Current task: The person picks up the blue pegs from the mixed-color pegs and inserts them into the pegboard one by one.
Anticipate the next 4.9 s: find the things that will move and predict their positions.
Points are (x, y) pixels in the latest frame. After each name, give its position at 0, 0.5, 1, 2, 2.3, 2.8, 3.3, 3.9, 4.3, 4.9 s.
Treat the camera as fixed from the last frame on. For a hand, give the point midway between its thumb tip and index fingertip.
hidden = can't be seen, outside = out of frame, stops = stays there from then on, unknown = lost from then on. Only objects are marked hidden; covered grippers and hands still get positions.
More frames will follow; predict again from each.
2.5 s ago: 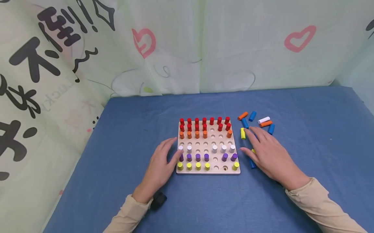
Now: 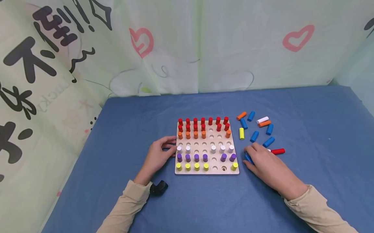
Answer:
blue peg: (248, 158) (247, 157) (246, 155) (246, 150) (245, 149) (242, 146) (237, 143) (233, 140) (230, 139) (225, 138)
right hand: (247, 158) (246, 159) (246, 158) (245, 152) (245, 151) (242, 148) (238, 145) (234, 142) (231, 141) (227, 140)

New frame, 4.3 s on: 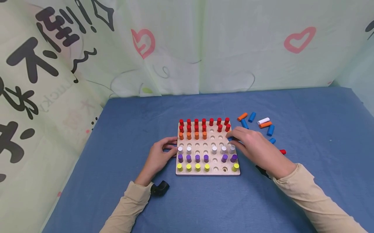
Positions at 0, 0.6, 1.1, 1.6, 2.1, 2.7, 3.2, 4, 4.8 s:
blue peg: (231, 139) (226, 138) (221, 138) (216, 137) (212, 136) (207, 137) (203, 136) (194, 137) (188, 137)
right hand: (232, 142) (228, 140) (223, 140) (218, 139) (214, 138) (210, 138) (206, 137) (197, 137) (191, 138)

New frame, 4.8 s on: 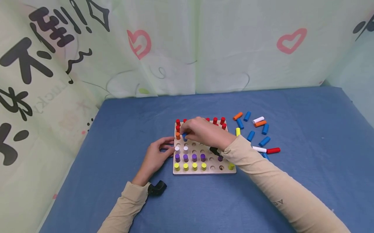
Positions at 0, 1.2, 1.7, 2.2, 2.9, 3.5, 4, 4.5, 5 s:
blue peg: (185, 137) (179, 139) (177, 142) stops
right hand: (188, 137) (182, 139) (181, 142) (180, 143) (182, 142) (184, 141) (189, 138) (194, 137) (200, 136)

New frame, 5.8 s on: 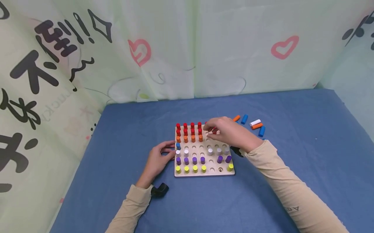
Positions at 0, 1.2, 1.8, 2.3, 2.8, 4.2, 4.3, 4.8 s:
right hand: (210, 135) (224, 130) (230, 128) (234, 126) (236, 125) (241, 124) stops

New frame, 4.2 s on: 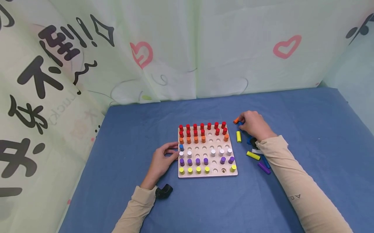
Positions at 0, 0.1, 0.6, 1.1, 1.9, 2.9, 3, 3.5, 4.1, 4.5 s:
blue peg: (240, 124) (240, 124) (239, 125) (239, 125) (239, 122) (233, 123) (232, 123) (229, 124) (224, 126) (221, 127)
right hand: (243, 124) (243, 124) (242, 125) (242, 125) (242, 123) (236, 125) (235, 125) (232, 126) (226, 128) (224, 129)

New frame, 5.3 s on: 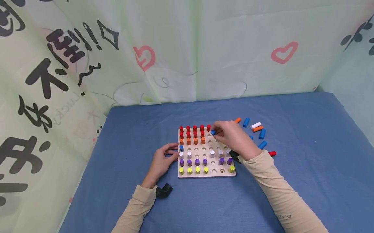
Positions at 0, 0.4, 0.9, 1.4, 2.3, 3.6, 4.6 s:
blue peg: (213, 132) (209, 134) (205, 137) (201, 138) (193, 140) (188, 144) (187, 146)
right hand: (216, 134) (213, 136) (209, 138) (204, 140) (198, 143) (191, 146) (190, 148)

